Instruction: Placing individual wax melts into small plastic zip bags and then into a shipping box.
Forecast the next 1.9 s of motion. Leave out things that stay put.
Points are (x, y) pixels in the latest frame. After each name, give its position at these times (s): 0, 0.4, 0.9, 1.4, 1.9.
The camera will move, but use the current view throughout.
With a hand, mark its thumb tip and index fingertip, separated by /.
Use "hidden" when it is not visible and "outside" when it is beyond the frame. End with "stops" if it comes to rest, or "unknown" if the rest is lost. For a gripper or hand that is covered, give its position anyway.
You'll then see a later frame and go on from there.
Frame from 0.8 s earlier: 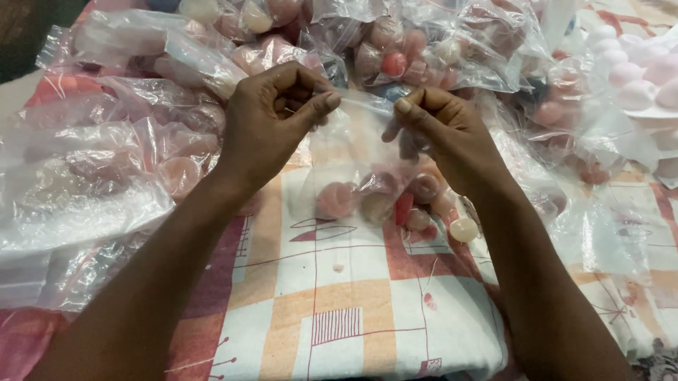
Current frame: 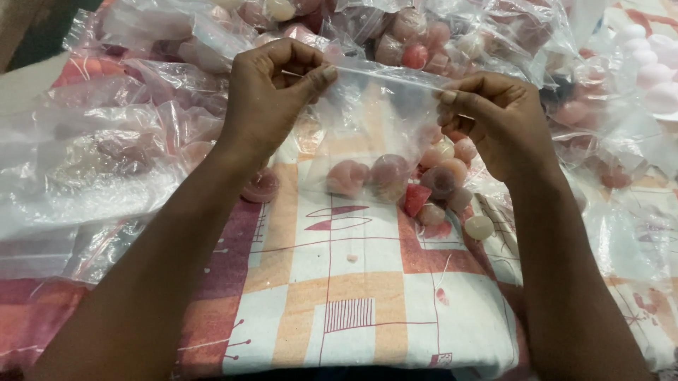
left hand: (335, 73)/(329, 67) (339, 66)/(331, 63) (350, 78)/(340, 73) (365, 95)/(360, 80) (367, 94)/(364, 92)
right hand: (451, 97)/(447, 97) (451, 97)/(449, 98) (413, 111)/(411, 102) (412, 105)/(411, 106) (405, 108)/(412, 104)

